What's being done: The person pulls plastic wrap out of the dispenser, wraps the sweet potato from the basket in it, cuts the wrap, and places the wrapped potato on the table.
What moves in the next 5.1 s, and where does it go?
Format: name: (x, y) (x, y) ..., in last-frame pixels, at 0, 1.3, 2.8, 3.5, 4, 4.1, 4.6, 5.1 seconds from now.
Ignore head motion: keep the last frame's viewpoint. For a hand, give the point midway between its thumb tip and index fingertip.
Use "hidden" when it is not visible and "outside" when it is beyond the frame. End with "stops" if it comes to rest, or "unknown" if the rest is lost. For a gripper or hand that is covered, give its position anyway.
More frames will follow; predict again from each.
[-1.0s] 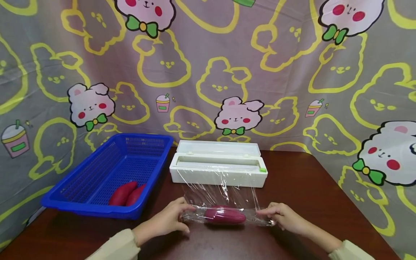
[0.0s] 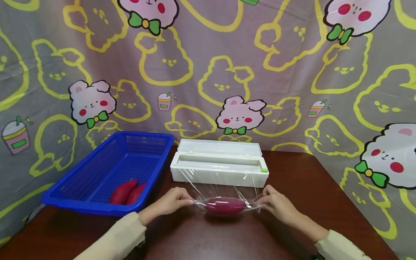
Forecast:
purple sweet potato: (225, 206) (226, 190) (226, 184) (225, 191) stops
clear plastic wrap sheet: (224, 194) (226, 186) (225, 181) (223, 187) (224, 186) (242, 192) stops
left hand: (192, 204) (200, 188) (212, 182) (209, 191) (210, 190) (211, 188) (235, 176) (260, 170)
right hand: (257, 208) (252, 192) (238, 189) (240, 195) (241, 189) (244, 183) (256, 171) (259, 169)

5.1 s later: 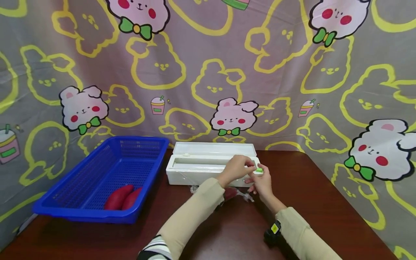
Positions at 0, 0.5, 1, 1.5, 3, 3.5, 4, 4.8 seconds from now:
green cutter slider: (259, 170) (259, 170) (255, 169) (251, 168) (248, 168) hidden hidden hidden
left hand: (254, 169) (260, 171) (255, 171) (249, 172) (247, 171) (250, 171) (248, 170) (246, 171)

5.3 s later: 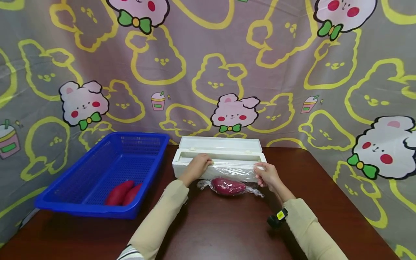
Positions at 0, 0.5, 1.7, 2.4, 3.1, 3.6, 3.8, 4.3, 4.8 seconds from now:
purple sweet potato: (228, 187) (228, 187) (228, 187) (228, 187) (222, 204) (221, 202) (221, 199) (221, 196) (224, 209)
clear plastic wrap sheet: (229, 180) (229, 180) (227, 180) (227, 184) (224, 213) (223, 216) (223, 211) (222, 203) (224, 210)
green cutter slider: hidden (196, 163) (176, 163) stops
left hand: (212, 163) (197, 164) (175, 162) (187, 164) (217, 185) (216, 202) (215, 200) (212, 196) (212, 209)
right hand: (255, 168) (254, 168) (254, 168) (256, 176) (254, 182) (230, 204) (230, 204) (232, 201) (234, 208)

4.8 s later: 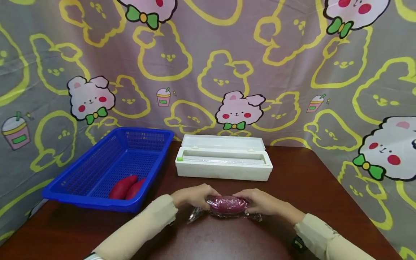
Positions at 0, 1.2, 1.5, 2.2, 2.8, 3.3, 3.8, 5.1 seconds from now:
purple sweet potato: (228, 205) (230, 210) (231, 209) (233, 199) (230, 196) (231, 199) (233, 200) (291, 168)
clear plastic wrap sheet: (228, 207) (230, 210) (231, 209) (233, 199) (230, 196) (231, 199) (233, 200) (291, 168)
left hand: (215, 205) (215, 205) (213, 205) (221, 193) (220, 193) (220, 192) (220, 191) (224, 199)
right hand: (238, 205) (240, 213) (243, 215) (246, 203) (239, 195) (238, 199) (240, 200) (296, 172)

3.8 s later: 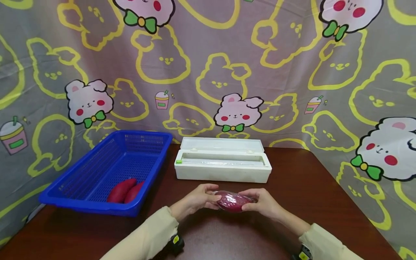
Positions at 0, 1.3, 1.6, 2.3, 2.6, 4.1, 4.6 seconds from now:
purple sweet potato: (233, 202) (290, 170) (293, 172) (292, 178) (295, 179) (293, 172) (293, 172)
clear plastic wrap sheet: (233, 202) (290, 170) (293, 172) (292, 178) (295, 179) (293, 172) (293, 172)
left hand: (219, 193) (224, 201) (224, 203) (223, 205) (216, 191) (193, 164) (192, 160)
right hand: (239, 202) (295, 174) (298, 176) (296, 182) (293, 172) (254, 165) (254, 161)

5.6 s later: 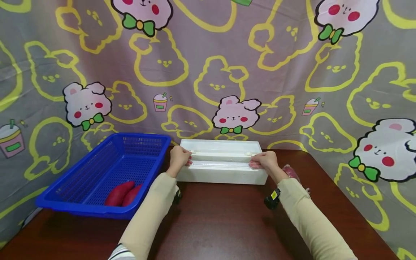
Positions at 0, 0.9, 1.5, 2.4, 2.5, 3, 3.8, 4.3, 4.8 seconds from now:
clear plastic wrap sheet: (221, 159) (221, 157) (222, 156) (221, 153) (221, 153) (221, 152) (221, 149) (221, 147) (222, 145)
left hand: (190, 154) (190, 150) (190, 149) (189, 145) (189, 145) (188, 143) (188, 139) (188, 135) (188, 131)
right hand: (251, 158) (254, 154) (254, 152) (255, 147) (255, 147) (255, 145) (255, 141) (256, 137) (256, 134)

